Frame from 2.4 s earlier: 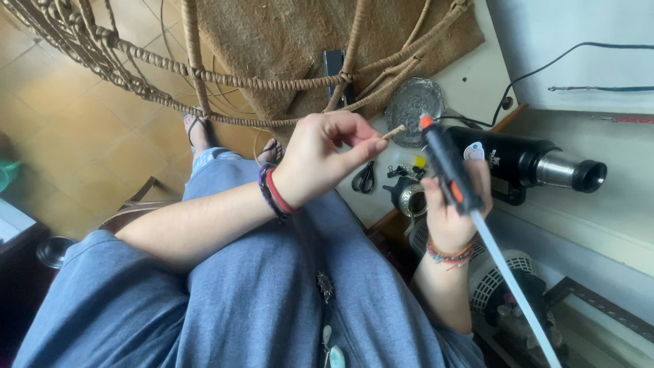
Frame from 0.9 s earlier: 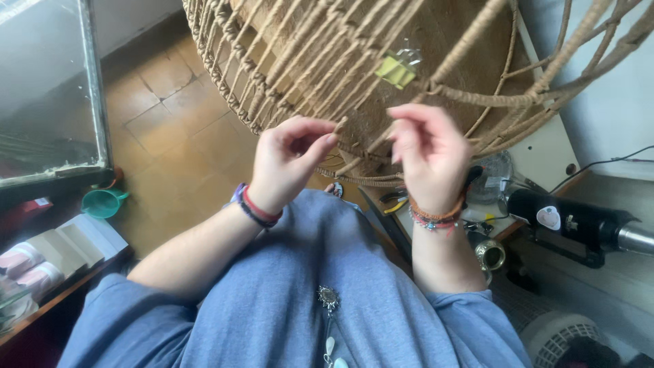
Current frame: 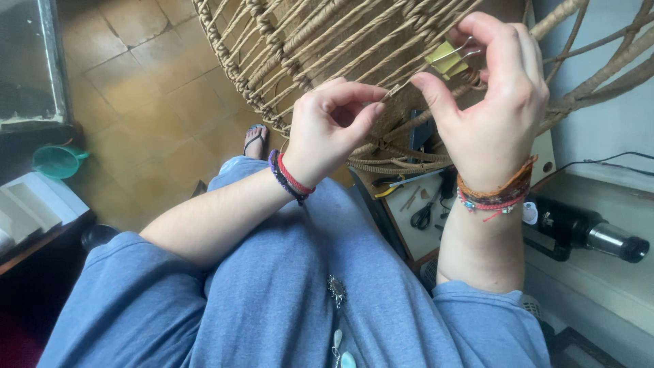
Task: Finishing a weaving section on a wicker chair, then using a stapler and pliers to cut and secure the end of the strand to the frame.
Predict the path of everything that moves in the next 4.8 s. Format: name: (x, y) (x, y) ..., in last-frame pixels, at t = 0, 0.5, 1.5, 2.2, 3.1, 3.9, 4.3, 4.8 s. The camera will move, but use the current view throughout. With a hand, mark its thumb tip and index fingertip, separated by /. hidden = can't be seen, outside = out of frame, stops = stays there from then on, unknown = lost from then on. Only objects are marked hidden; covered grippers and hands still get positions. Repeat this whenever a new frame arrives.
yellow and black pliers: (386, 186) (386, 186) (386, 186) (386, 186) (389, 183) (437, 227) (442, 160) (442, 131)
tan wicker strand end: (393, 91) (392, 96) (400, 94) (411, 84) hidden (392, 78) (403, 80) (408, 83)
left hand: (380, 106)/(384, 99) (383, 109)/(386, 103) (398, 100)/(401, 94) (403, 99)/(403, 98) (334, 107)/(341, 107) (388, 92)/(384, 86) (393, 97)/(392, 88) (402, 96)/(398, 90)
right hand: (412, 65)/(459, 32) (397, 75)/(463, 34) (397, 73)/(461, 36) (513, 170)/(526, 158) (379, 181)/(405, 184) (418, 259)/(424, 230) (450, 182)/(445, 147) (457, 161)/(450, 117)

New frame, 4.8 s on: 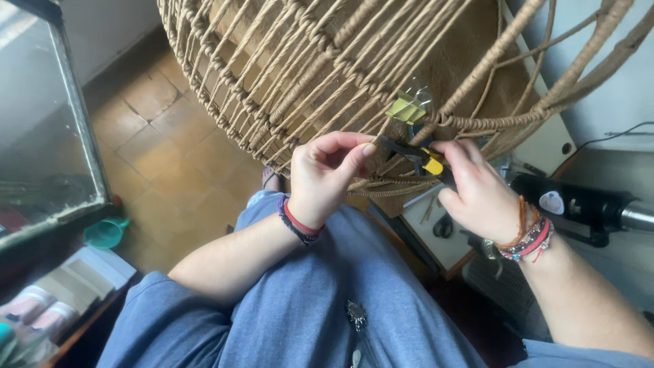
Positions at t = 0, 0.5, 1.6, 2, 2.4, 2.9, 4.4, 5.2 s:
yellow and black pliers: (426, 162) (430, 159) (427, 159) (423, 159) (425, 162) (420, 163) (418, 165) (411, 168)
tan wicker strand end: (379, 134) (379, 135) (367, 149) (359, 149) (364, 150) (376, 135) stops
left hand: (376, 147)/(372, 141) (373, 145)/(373, 140) (341, 169)/(336, 169) (338, 170)/(330, 167) (357, 181)/(311, 173) (372, 146)/(373, 167) (367, 151)/(362, 157) (369, 154)/(375, 163)
right hand: (448, 185)/(431, 146) (457, 180)/(440, 144) (447, 176)/(431, 149) (438, 181)/(427, 154) (438, 185)/(426, 157) (440, 181)/(427, 153) (433, 181)/(423, 156) (431, 183)/(424, 155)

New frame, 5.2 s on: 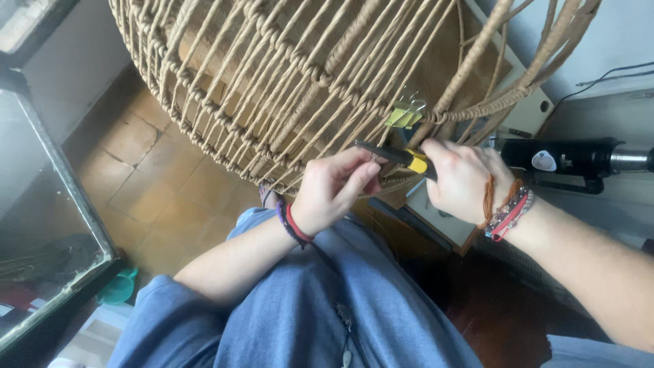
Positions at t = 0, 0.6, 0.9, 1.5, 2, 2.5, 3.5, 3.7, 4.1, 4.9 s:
yellow and black pliers: (412, 162) (414, 165) (416, 166) (464, 203) (467, 223) (446, 214) (394, 140) (394, 140) (394, 140) hidden
black tweezers: hidden hidden hidden hidden hidden hidden (428, 213) (448, 209) (443, 185) (415, 174)
left hand: (376, 163)/(383, 169) (378, 169)/(378, 176) (381, 170)/(379, 175) (376, 176)/(377, 156) (440, 225)/(428, 232) (385, 156)/(373, 157) (412, 231)/(404, 231) (422, 223)/(415, 222) (386, 172)/(374, 149) (382, 157)/(377, 147)
right hand: (435, 173)/(423, 147) (433, 178)/(420, 152) (429, 182)/(420, 156) (460, 210)/(452, 183) (428, 234)/(427, 220) (415, 230)/(418, 212) (422, 234)/(411, 218) (431, 222)/(419, 202) (447, 190)/(436, 166) (424, 178)/(420, 167)

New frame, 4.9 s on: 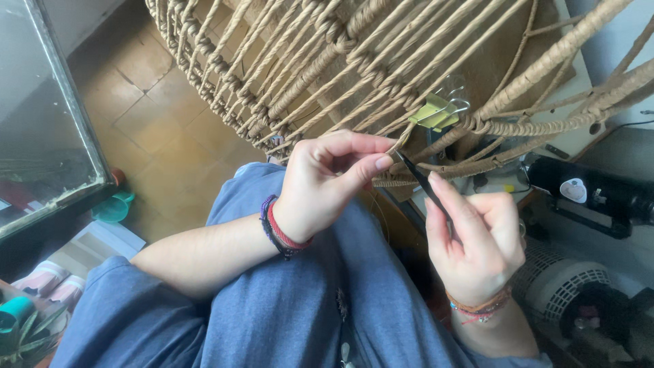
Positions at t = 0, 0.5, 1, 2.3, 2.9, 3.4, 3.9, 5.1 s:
black tweezers: (427, 188) (423, 175) (444, 184) (418, 162) (418, 160) (417, 160) (423, 168) (416, 158)
left hand: (392, 160)/(390, 146) (387, 158)/(385, 159) (389, 158)/(391, 154) (387, 153)/(389, 147) stops
right hand: (436, 195)/(435, 181) (443, 196)/(440, 176) (449, 189)/(443, 167) (455, 181)/(438, 160) (455, 185)/(438, 162) (459, 184)/(434, 162) (442, 191)/(435, 168) (451, 184)/(435, 161)

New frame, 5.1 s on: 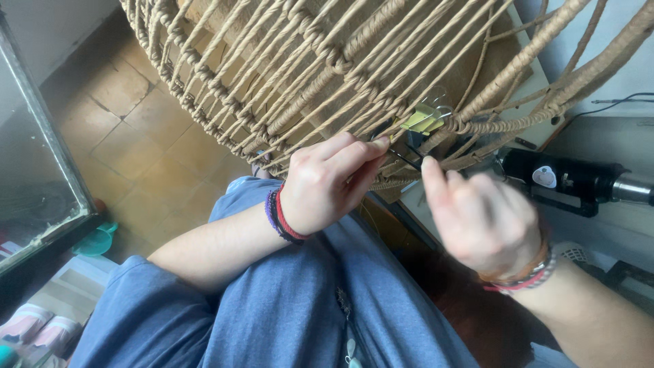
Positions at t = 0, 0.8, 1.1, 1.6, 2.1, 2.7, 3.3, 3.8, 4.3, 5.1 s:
black tweezers: (412, 158) (430, 174) (412, 159) (438, 174) (416, 160) (438, 172) (438, 171) (440, 171) (418, 180) (412, 178)
tan wicker strand end: (393, 138) (394, 138) (394, 138) (390, 148) (395, 140) (395, 139) (393, 144) (391, 143) (385, 154) (386, 158)
left hand: (384, 157)/(385, 151) (384, 157)/(385, 149) (385, 157)/(384, 151) (370, 155)/(382, 148) (385, 147)/(388, 153) (388, 147)/(390, 149) (372, 141)/(388, 150) (387, 156)/(385, 161) (372, 174)/(383, 154) (374, 173)/(384, 159)
right hand: (445, 179)/(429, 160) (432, 183)/(429, 165) (448, 177)/(430, 159) (438, 182)/(436, 162) (450, 171)/(438, 162) (436, 176)/(433, 160) (435, 173)/(432, 157) (473, 187)/(463, 176) (434, 195)/(434, 179) (431, 197)/(429, 180)

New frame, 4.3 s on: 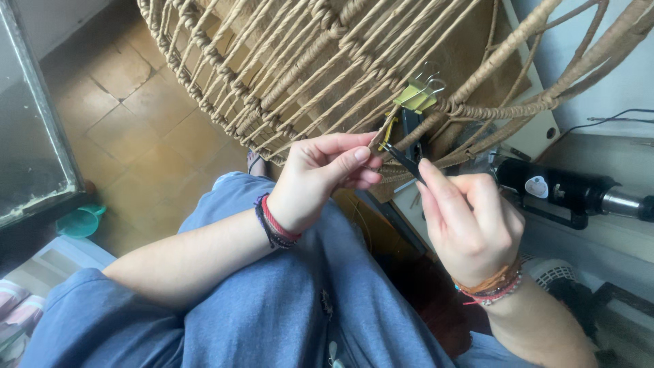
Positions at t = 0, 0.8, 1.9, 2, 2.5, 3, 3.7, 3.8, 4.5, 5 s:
black tweezers: (409, 164) (403, 161) (415, 170) (417, 170) (407, 164) (403, 161) (411, 166) (396, 150) (399, 163) (396, 164)
left hand: (364, 156)/(376, 138) (365, 155)/(377, 143) (370, 147)/(362, 153) (370, 145)/(362, 153) (368, 143)/(358, 150) (371, 143)/(362, 152) (371, 144)/(364, 152) (370, 144)/(367, 151) (371, 142)/(358, 154) (365, 151)/(364, 155)
right hand: (425, 180)/(425, 163) (421, 181)/(420, 163) (418, 175)/(413, 157) (416, 174)/(413, 156) (416, 173)/(411, 156) (418, 175)/(413, 158) (416, 173)/(414, 157) (425, 170)/(415, 153) (405, 178)/(406, 162) (403, 174)/(399, 163)

